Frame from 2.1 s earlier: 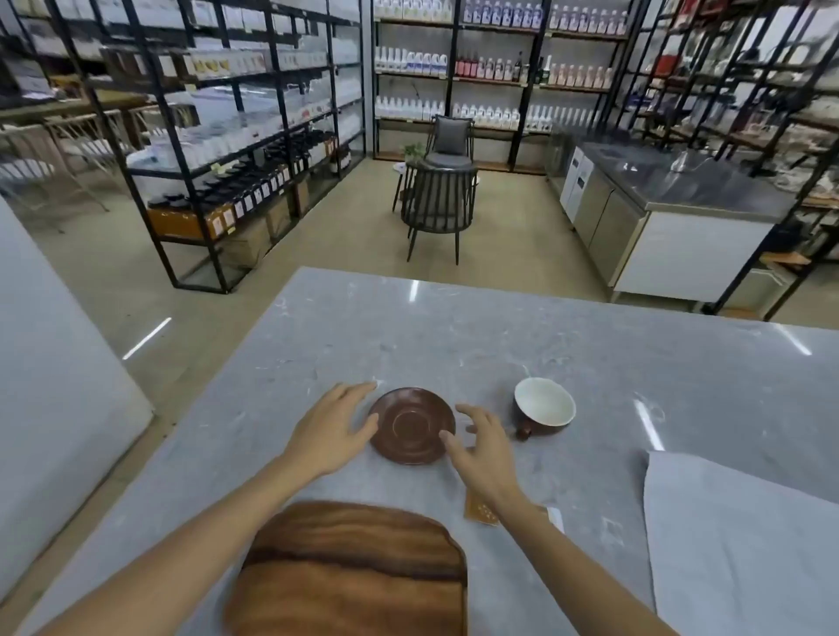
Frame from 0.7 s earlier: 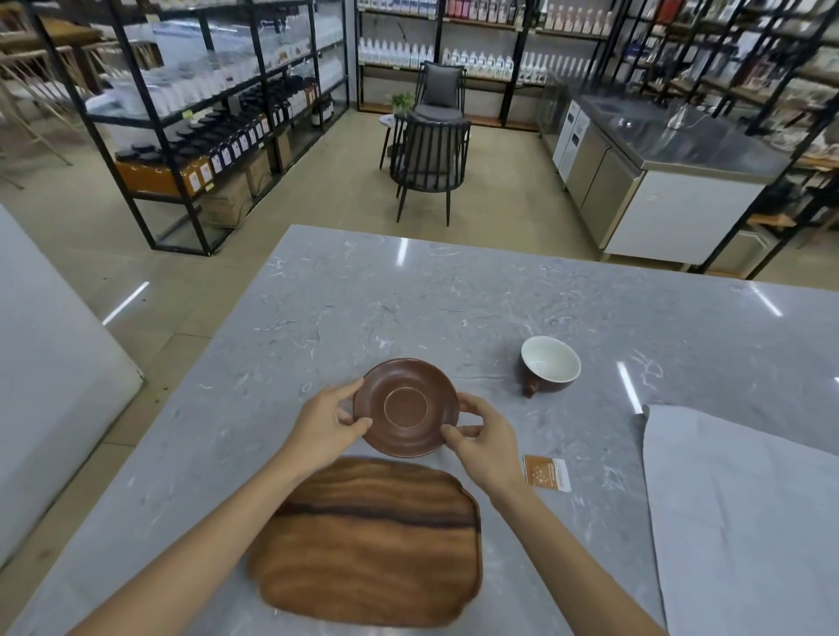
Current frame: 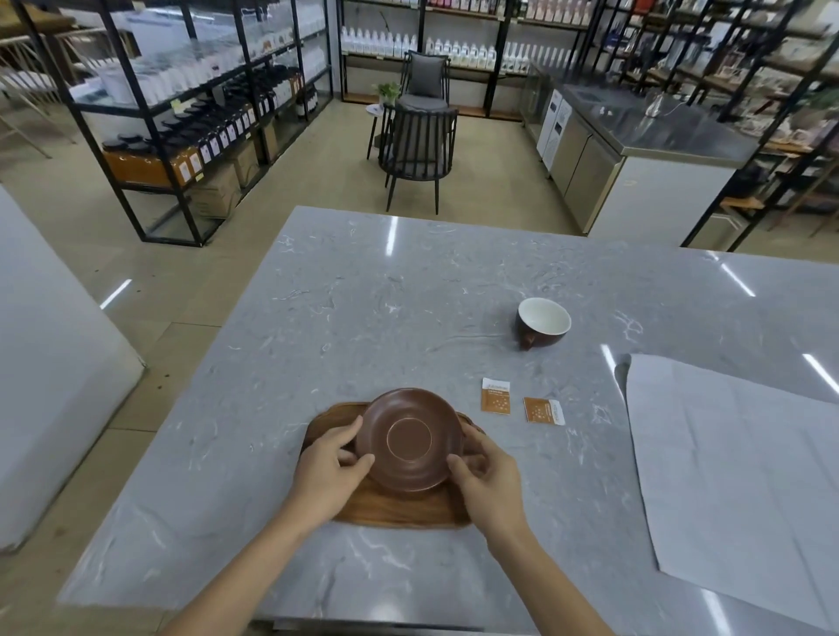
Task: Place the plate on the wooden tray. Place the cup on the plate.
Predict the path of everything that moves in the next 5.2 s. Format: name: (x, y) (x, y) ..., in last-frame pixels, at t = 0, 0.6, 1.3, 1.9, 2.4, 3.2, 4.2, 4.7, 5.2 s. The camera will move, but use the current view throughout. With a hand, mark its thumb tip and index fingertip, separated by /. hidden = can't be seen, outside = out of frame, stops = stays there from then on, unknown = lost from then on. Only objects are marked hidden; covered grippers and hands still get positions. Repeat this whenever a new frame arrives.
brown saucer plate: (409, 439) (410, 461) stops
brown cup with white interior: (543, 323) (543, 323) (543, 323) (543, 323) (543, 323) (543, 323) (542, 319) (526, 324) (477, 361)
left hand: (371, 456)/(358, 414) (382, 504)/(359, 449) (378, 493)/(355, 445) (373, 477)/(352, 433) (429, 366)/(429, 344) (528, 321)/(519, 293) (531, 324)/(525, 295) (518, 334)/(511, 295) (469, 375)/(456, 330)
right hand: (451, 461)/(456, 424) (428, 500)/(452, 453) (417, 507)/(462, 456) (439, 494)/(463, 460) (544, 405)/(536, 402) (531, 332)/(516, 336) (533, 342)/(521, 343) (515, 356)/(501, 361) (469, 402)/(451, 412)

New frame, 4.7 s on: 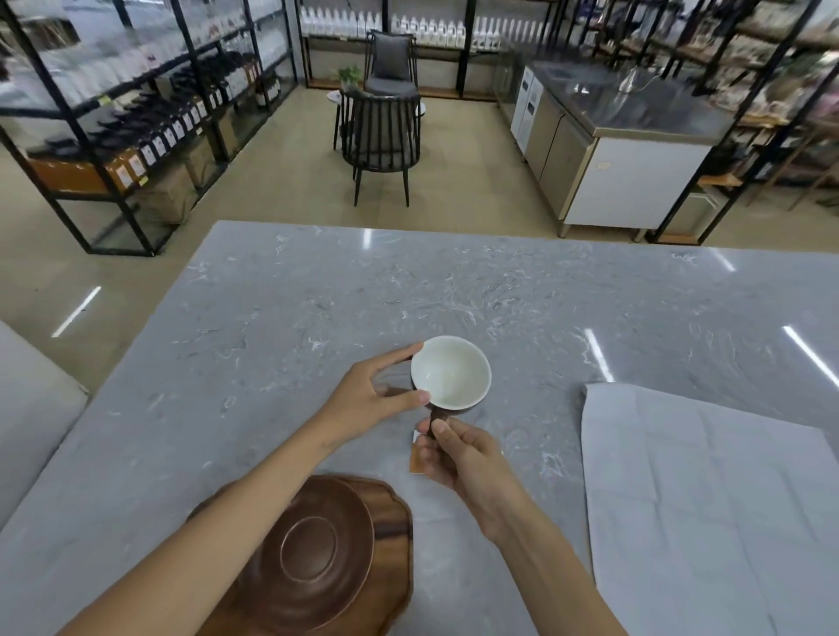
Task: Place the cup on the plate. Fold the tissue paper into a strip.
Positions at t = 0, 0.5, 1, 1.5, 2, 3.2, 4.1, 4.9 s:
brown cup with white interior: (450, 375) (378, 439) (325, 514) (306, 542) (301, 545) (304, 540) (302, 541) (294, 544)
left hand: (432, 398)/(426, 343) (353, 473)/(342, 407) (293, 562)/(284, 487) (274, 598)/(261, 519) (264, 603)/(254, 524) (258, 603)/(248, 514) (241, 593)/(244, 518) outside/(544, 628)
right hand: (433, 422)/(414, 431) (360, 502)/(335, 520) (305, 595)/(274, 617) (294, 622)/outside (292, 618)/outside (332, 564)/(328, 530) (344, 576)/(342, 533) outside

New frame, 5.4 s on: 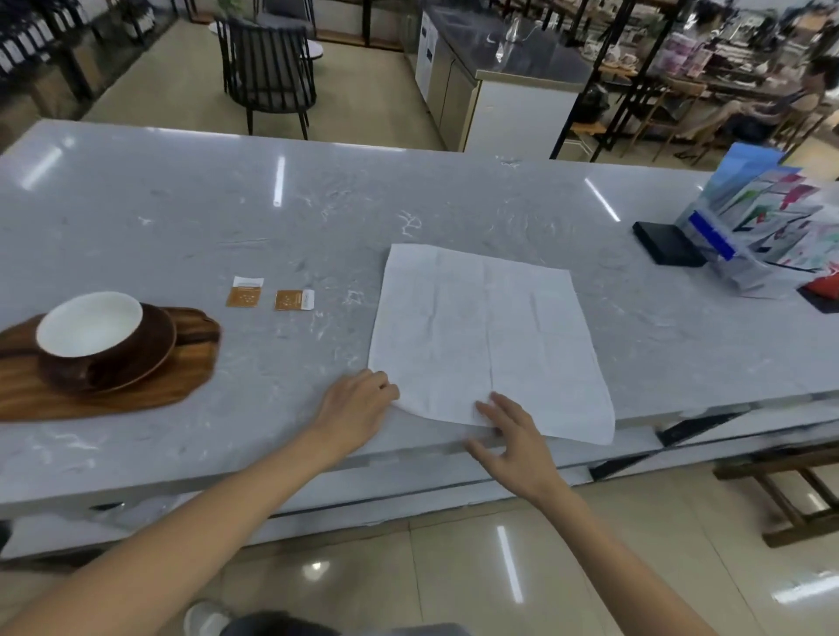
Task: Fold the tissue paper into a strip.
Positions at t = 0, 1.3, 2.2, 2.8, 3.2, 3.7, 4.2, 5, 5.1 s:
white tissue paper: (488, 336) (500, 281) (460, 299) (481, 179) (493, 268) (501, 393) (465, 396) stops
left hand: (371, 402)/(390, 396) (354, 170)/(354, 186) (375, 189)/(380, 189) (380, 68)/(391, 62) (367, 275)/(393, 262) (359, 382)/(369, 372) (357, 343)/(356, 340) (355, 340)/(360, 330) (359, 332)/(361, 322)
right hand: (466, 443)/(478, 406) (763, 211)/(747, 228) (573, 202)/(572, 207) (663, 95)/(653, 95) (680, 267)/(672, 268) (669, 361)/(663, 358) (567, 339)/(566, 337) (556, 334)/(563, 336) (560, 329)/(564, 332)

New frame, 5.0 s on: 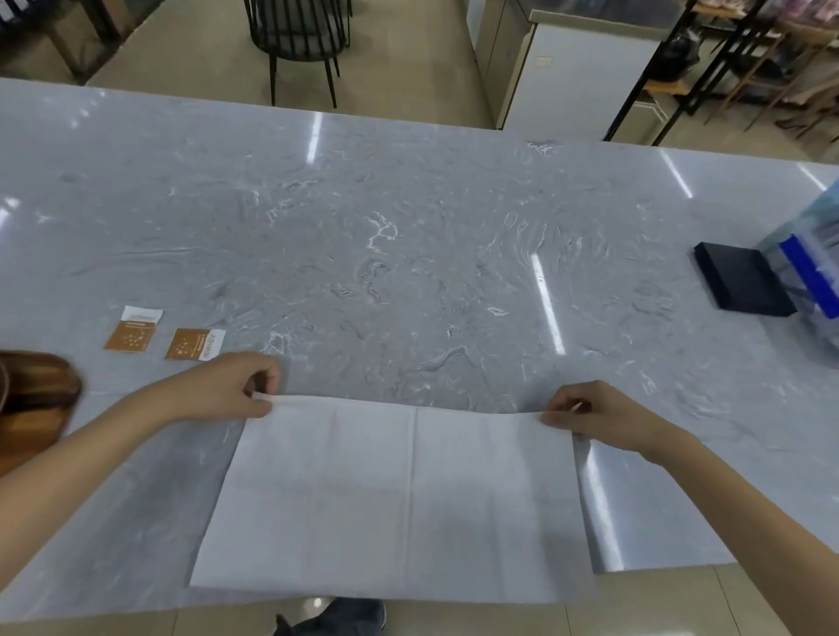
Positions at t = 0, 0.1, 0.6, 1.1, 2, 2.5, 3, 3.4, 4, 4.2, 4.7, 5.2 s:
white tissue paper: (409, 496) (407, 493) (412, 444) (407, 330) (422, 288) (403, 306) (406, 382) (400, 380) (405, 382) (405, 382) (405, 382) (411, 377)
left hand: (262, 412)/(265, 402) (265, 404)/(266, 392) (270, 361)/(270, 351) (241, 260)/(235, 248) (214, 216)/(224, 198) (155, 220)/(166, 200) (274, 320)/(276, 314) (344, 332)/(345, 329) (318, 389)/(308, 348) (317, 389)/(306, 349) (514, 431)/(513, 404) (547, 467)/(558, 444)
right hand: (545, 422)/(554, 427) (550, 420)/(556, 423) (564, 404)/(562, 384) (577, 306)/(582, 296) (633, 269)/(618, 265) (624, 287)/(613, 287) (530, 324)/(532, 321) (437, 340)/(448, 314) (468, 382)/(466, 345) (507, 382)/(509, 348) (525, 339)/(523, 320) (528, 332)/(517, 322)

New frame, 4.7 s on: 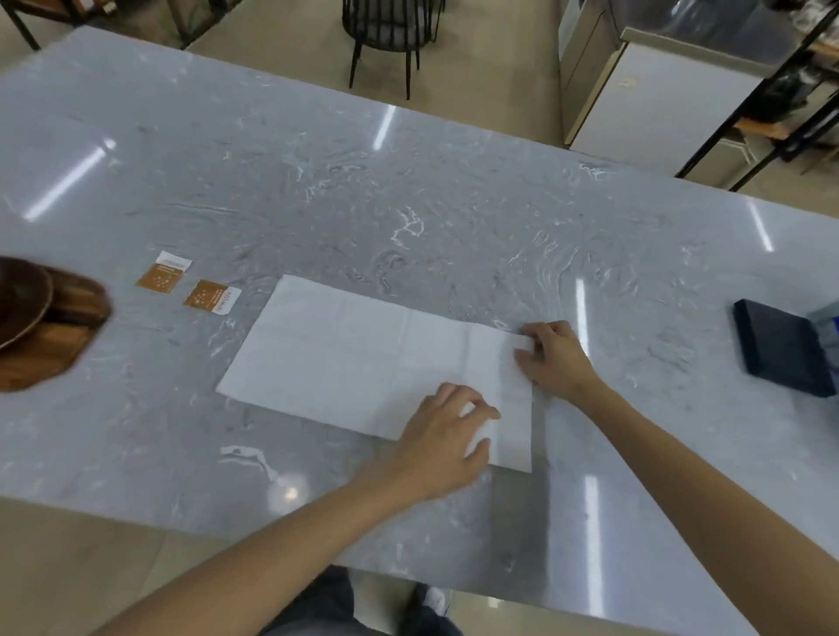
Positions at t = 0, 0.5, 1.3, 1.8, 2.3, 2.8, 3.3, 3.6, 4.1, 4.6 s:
white tissue paper: (396, 371) (402, 368) (401, 445) (371, 407) (349, 386) (349, 386) (349, 386) (349, 386) (352, 395) (345, 388)
left hand: (483, 442)/(491, 416) (511, 486)/(529, 467) (407, 577)/(444, 564) (260, 401)/(264, 384) (245, 361)/(245, 349) (246, 356)/(238, 346) (339, 399)/(302, 360) (333, 411)/(288, 374) (333, 362)/(333, 335) (374, 322)/(398, 311)
right hand: (525, 357)/(529, 338) (530, 351)/(522, 338) (545, 471)/(538, 467) (434, 325)/(432, 318) (376, 300)/(379, 296) (383, 306)/(391, 298) (382, 366)/(389, 321) (402, 381)/(409, 337) (426, 412)/(445, 385) (420, 409)/(447, 405)

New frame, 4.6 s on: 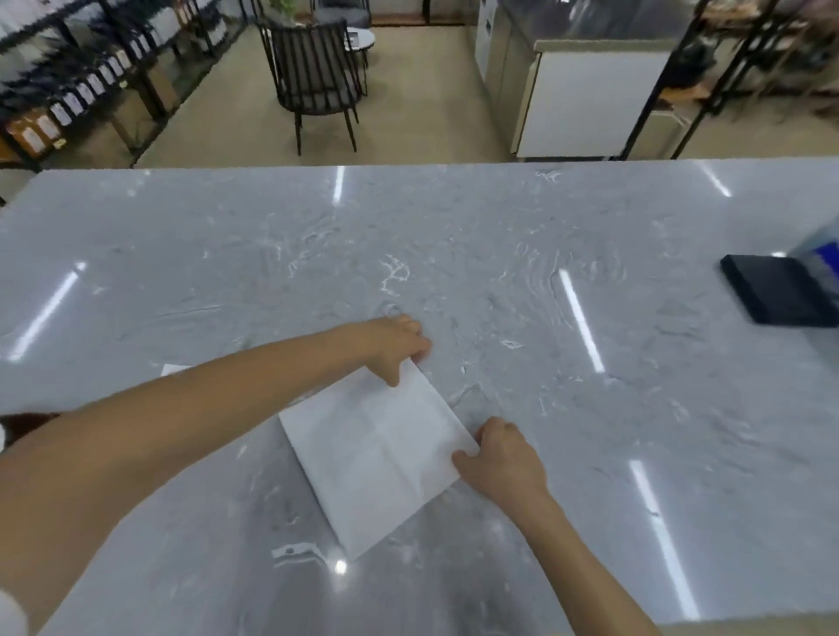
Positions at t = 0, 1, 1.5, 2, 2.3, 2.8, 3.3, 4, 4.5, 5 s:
white tissue paper: (378, 449) (394, 322) (384, 440) (388, 416) (386, 416) (396, 416) (401, 411) (402, 401) (397, 395) (400, 416)
left hand: (390, 375)/(410, 358) (332, 293)/(334, 287) (308, 490)/(322, 481) (324, 395)/(325, 387) (321, 395)/(315, 381) (376, 407)/(369, 366) (387, 354)/(392, 325) (388, 432)/(398, 412) (397, 468)/(418, 439) (364, 449)/(388, 428)
right hand: (458, 452)/(483, 440) (474, 316)/(470, 315) (475, 490)/(463, 477) (452, 383)/(458, 369) (455, 396)/(467, 375) (419, 418)/(429, 376) (409, 467)/(418, 419) (456, 460)/(448, 438) (456, 434)/(452, 427) (450, 453)/(438, 423)

